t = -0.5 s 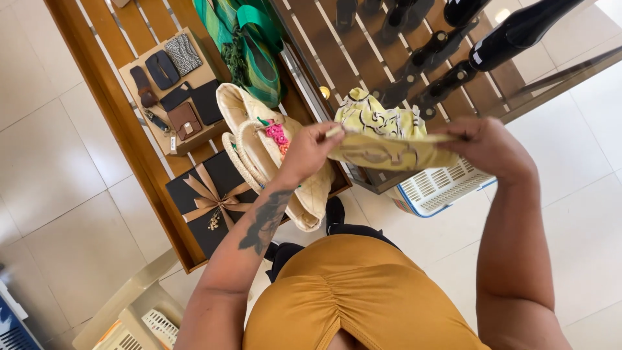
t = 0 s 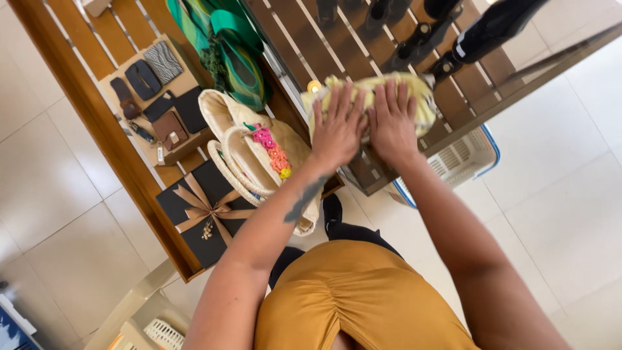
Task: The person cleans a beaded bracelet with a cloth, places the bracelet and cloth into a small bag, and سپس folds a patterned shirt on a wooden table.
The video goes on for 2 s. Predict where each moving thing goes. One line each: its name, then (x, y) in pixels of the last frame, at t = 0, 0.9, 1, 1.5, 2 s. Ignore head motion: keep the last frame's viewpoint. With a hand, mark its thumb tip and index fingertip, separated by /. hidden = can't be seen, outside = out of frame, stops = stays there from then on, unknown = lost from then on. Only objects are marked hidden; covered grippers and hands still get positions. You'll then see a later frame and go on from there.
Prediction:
yellow patterned shirt: (368, 107) (367, 101) (368, 104) (358, 124) (351, 131)
left hand: (367, 117)/(363, 86) (364, 122)/(355, 92) (364, 121)/(356, 94) (362, 138)/(350, 110) (355, 141)/(348, 115)
right hand: (371, 109)/(382, 84) (369, 109)/(380, 87) (370, 110)/(380, 88) (368, 132)/(369, 114) (359, 136)/(364, 115)

